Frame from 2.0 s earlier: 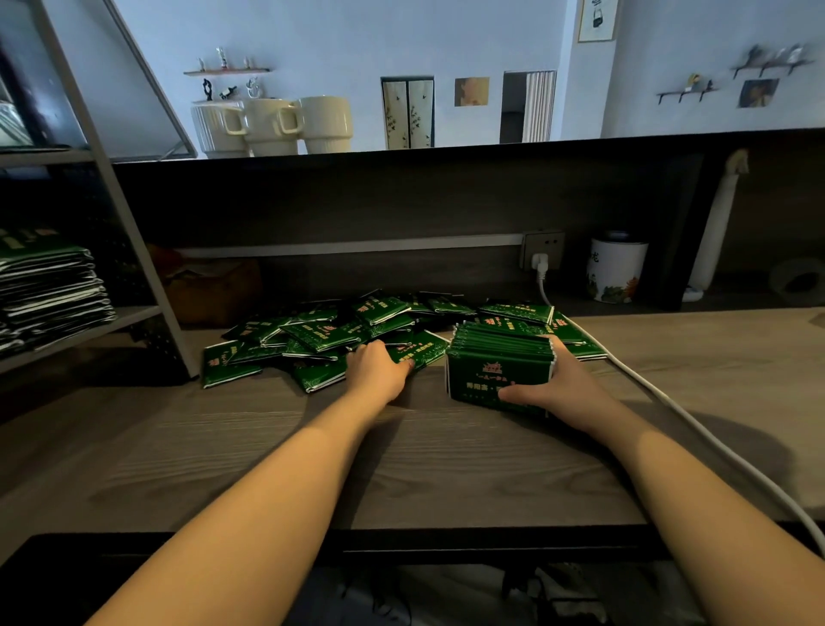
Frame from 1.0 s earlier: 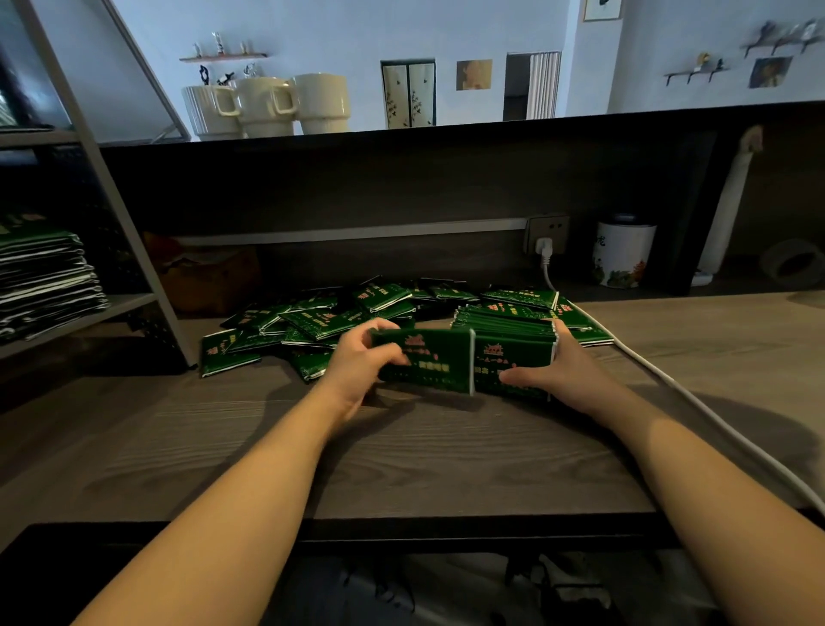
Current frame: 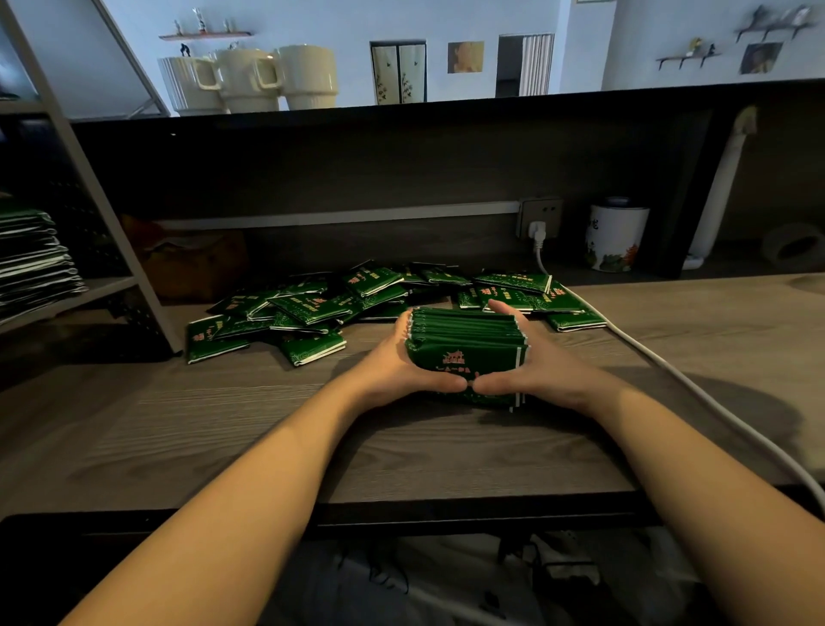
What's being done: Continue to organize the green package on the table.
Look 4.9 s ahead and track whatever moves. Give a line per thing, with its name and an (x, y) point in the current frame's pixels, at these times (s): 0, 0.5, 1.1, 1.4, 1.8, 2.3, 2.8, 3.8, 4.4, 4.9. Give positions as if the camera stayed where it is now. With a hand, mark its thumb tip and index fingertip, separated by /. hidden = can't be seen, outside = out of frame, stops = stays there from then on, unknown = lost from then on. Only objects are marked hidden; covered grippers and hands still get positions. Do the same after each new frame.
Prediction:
stack of green packets: (465, 354) (464, 356) (408, 331) (406, 329) (405, 329) (404, 329) (406, 332) (441, 348) (444, 354) (410, 328)
green packet: (500, 299) (500, 299) (500, 299) (499, 299) (495, 309) (494, 323) (505, 320) hidden hidden hidden
left hand: (465, 388)/(434, 319) (457, 387)/(435, 324) (419, 339)/(364, 316) (411, 333)/(362, 311) (410, 329)/(360, 310) (409, 332)/(366, 313) (414, 338)/(362, 310) (442, 371)/(389, 303) (443, 373)/(400, 315) (415, 334)/(357, 304)
right hand: (482, 388)/(486, 311) (470, 389)/(498, 313) (492, 318)/(505, 293) (487, 319)/(503, 289) (487, 322)/(492, 305) (508, 323)/(501, 329) (528, 300)/(524, 310) (473, 362)/(490, 317) (468, 350)/(485, 304) (499, 311)/(538, 286)

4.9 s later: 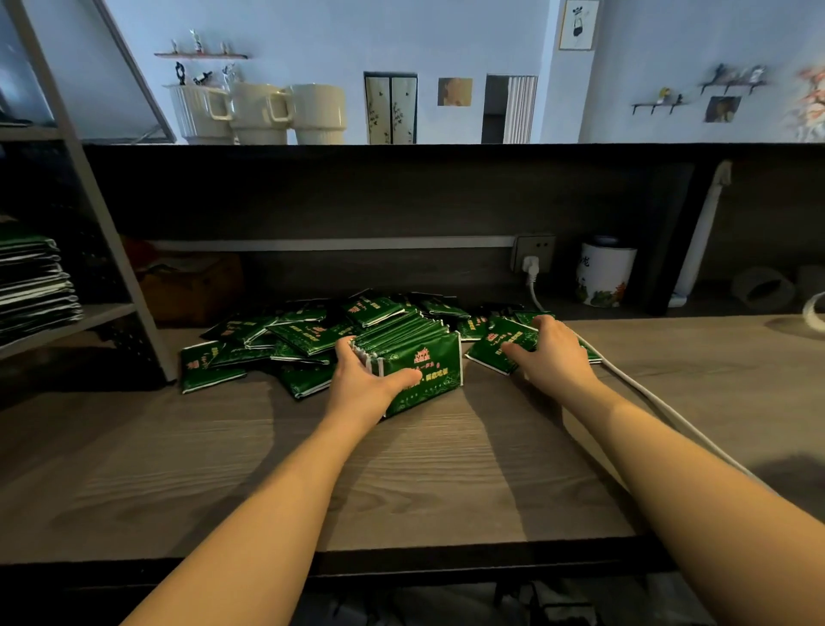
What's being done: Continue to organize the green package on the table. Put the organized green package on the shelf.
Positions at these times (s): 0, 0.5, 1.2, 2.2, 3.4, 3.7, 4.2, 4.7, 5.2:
stack of green packets: (412, 361) (416, 357) (411, 362) (431, 364) (472, 361) (454, 369) (452, 369) (453, 374) (302, 398)
green packet: (503, 345) (500, 353) (511, 370) hidden hidden hidden hidden hidden hidden
left hand: (418, 367)/(360, 335) (422, 363)/(363, 328) (416, 368)/(361, 340) (448, 399)/(383, 331) (468, 385)/(438, 330) (477, 386)/(429, 318) (475, 388)/(428, 325) (459, 336)/(439, 332) (270, 361)/(274, 365)
right hand: (499, 346)/(536, 322) (493, 349)/(527, 332) (530, 354)/(541, 345) (454, 384)/(467, 370) (454, 407)/(460, 341) (438, 410)/(474, 320) (442, 422)/(464, 333) (438, 399)/(447, 348) (248, 410)/(263, 383)

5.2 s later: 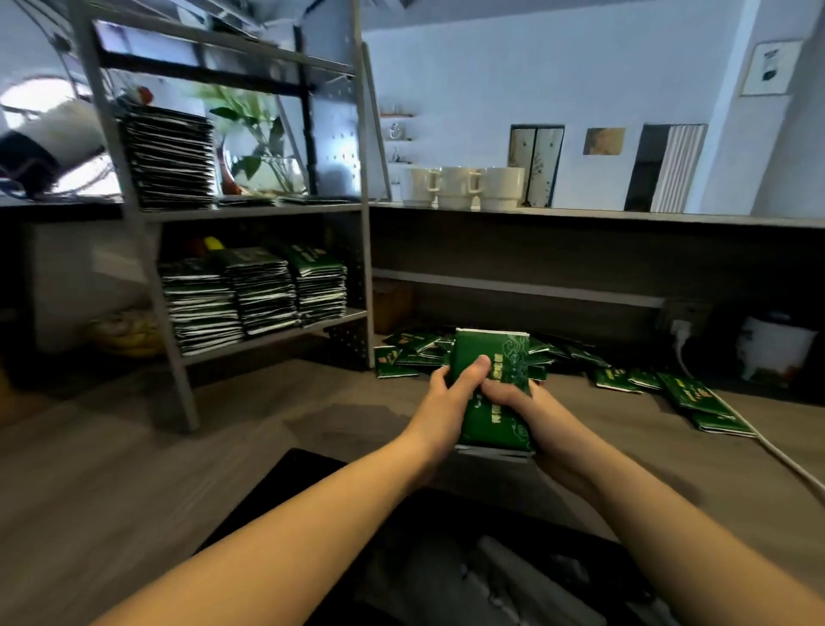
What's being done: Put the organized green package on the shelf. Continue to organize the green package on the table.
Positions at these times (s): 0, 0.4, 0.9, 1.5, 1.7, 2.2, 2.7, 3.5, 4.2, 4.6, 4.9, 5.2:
stack of green packets: (491, 391) (410, 376) (453, 311) (398, 222) (354, 198) (296, 166) (260, 180) (235, 192) stops
left hand: (484, 360)/(462, 368) (399, 344)/(385, 354) (451, 299)/(440, 296) (413, 152)/(388, 208) (378, 117)/(342, 189) (281, 100)/(292, 153) (250, 123)/(257, 155) (216, 127)/(220, 188) (241, 139)/(222, 181) (325, 185)/(294, 181) (399, 228)/(382, 212) (434, 278)/(423, 255)
right hand: (470, 387)/(463, 376) (402, 365)/(385, 368) (457, 293)/(441, 302) (415, 145)/(394, 206) (367, 115)/(355, 178) (289, 104)/(287, 161) (254, 102)/(259, 167) (232, 113)/(248, 176) (252, 120)/(272, 156) (330, 149)/(332, 177) (410, 185)/(406, 205) (460, 272)/(470, 283)

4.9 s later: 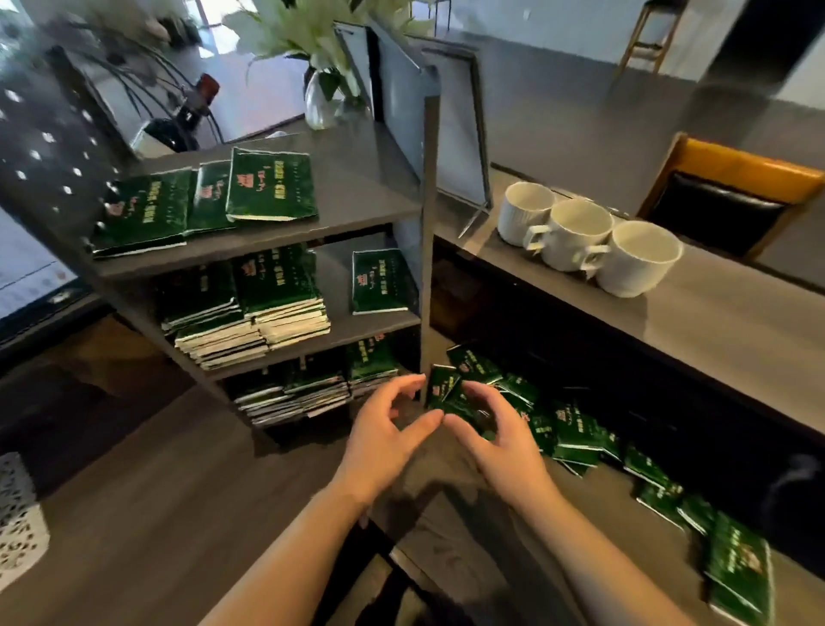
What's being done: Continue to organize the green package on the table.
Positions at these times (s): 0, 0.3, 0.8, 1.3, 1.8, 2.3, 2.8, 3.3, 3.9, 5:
small stack of green packets: hidden hidden (498, 462) (491, 460) (473, 448) (503, 446) (518, 466) (476, 473) (437, 444) (480, 463)
green packet: hidden (514, 416) (514, 416) (514, 419) (502, 462) (559, 481) (560, 487) (488, 474) hidden hidden
green packet: hidden hidden hidden hidden (538, 432) (538, 432) (538, 432) (538, 432) (495, 460) (499, 479)
left hand: (438, 416)/(429, 379) (473, 435)/(471, 405) (485, 445)/(476, 435) (486, 437)/(487, 438) (485, 441)/(480, 439) (499, 470)/(497, 451) (529, 463)/(523, 466) (460, 465)/(456, 445) (425, 439)/(425, 423) (457, 459)/(470, 444)
right hand: (448, 418)/(457, 380) (499, 446)/(518, 428) (511, 452)/(534, 442) (497, 449)/(518, 429) (497, 462)/(521, 459) (562, 488)/(574, 486) (558, 497)/(566, 473) (510, 452)/(513, 448) (492, 454)/(512, 440) (508, 496)/(517, 492)

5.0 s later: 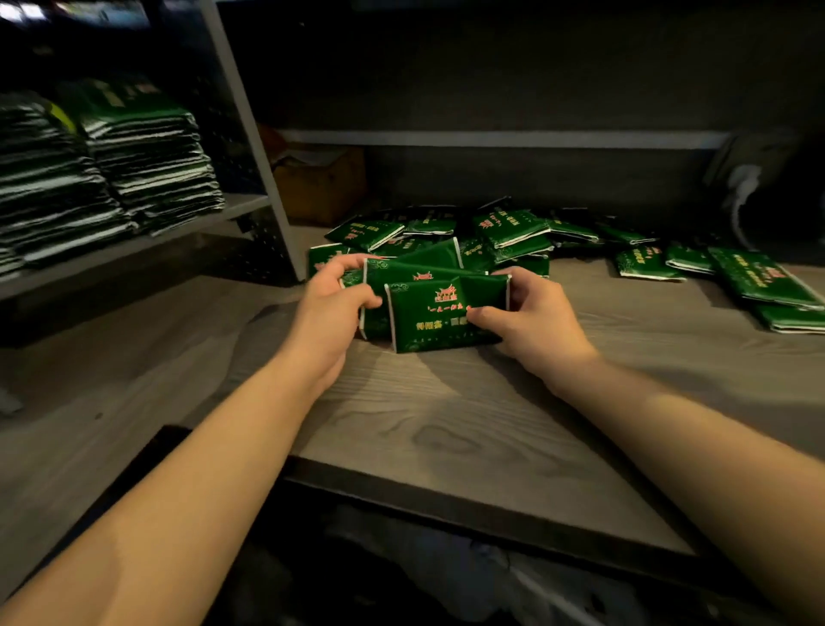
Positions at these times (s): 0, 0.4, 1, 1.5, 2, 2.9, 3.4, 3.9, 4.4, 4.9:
small stack of green packets: (406, 278) (472, 318) (535, 309) (537, 305) (565, 306) (553, 306) (543, 302) (523, 304) (533, 316) (627, 302)
green packet: hidden hidden (442, 286) (444, 280) (443, 326) (432, 294) (441, 285) hidden hidden hidden
left hand: (373, 304)/(383, 266) (436, 327)/(445, 285) (431, 295)/(431, 283) (444, 304)/(437, 299) (451, 325)/(453, 303) (421, 286)/(408, 273) (428, 265)/(417, 255) (468, 260)/(465, 255) (501, 318)/(508, 290) (607, 290)/(560, 253)
right hand: (467, 311)/(475, 286) (489, 327)/(529, 273) (559, 313)/(561, 298) (559, 311)/(563, 292) (590, 305)/(597, 305) (578, 306)/(585, 309) (577, 299)/(581, 299) (558, 305)/(567, 284) (580, 308)/(572, 277) (753, 309)/(743, 292)

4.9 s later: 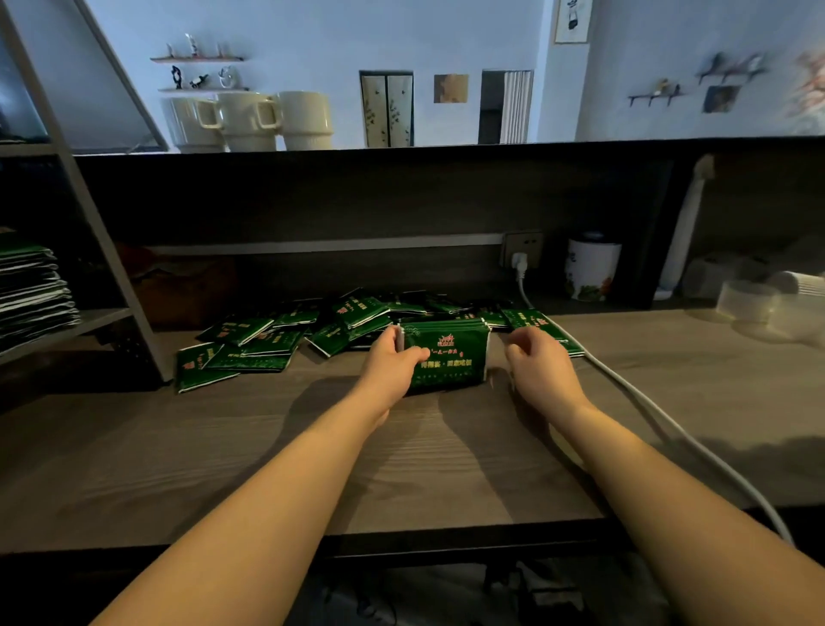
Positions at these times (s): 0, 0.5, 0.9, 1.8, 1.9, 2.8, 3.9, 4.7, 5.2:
small stack of green packets: (443, 354) (430, 355) (423, 357) (417, 355) (418, 357) (449, 374) (438, 361) (414, 359) (445, 367)
green packet: (531, 321) (525, 322) (506, 356) (512, 358) (509, 352) hidden hidden hidden hidden
green packet: (571, 348) (571, 348) (571, 348) (571, 348) (571, 348) (571, 348) (521, 333) (471, 363) hidden
left hand: (425, 347)/(394, 325) (412, 352)/(392, 335) (407, 354)/(380, 336) (397, 353)/(383, 347) (400, 355)/(389, 345) (435, 378)/(408, 350) (420, 363)/(380, 332) (410, 364)/(385, 335) (430, 375)/(416, 347)
right hand: (515, 345)/(511, 335) (513, 343)/(523, 336) (517, 358)/(531, 360) (535, 345)/(540, 329) (533, 346)/(536, 324) (475, 370)/(476, 346) (514, 337)/(528, 327) (496, 366)/(494, 349) (466, 381)/(489, 326)

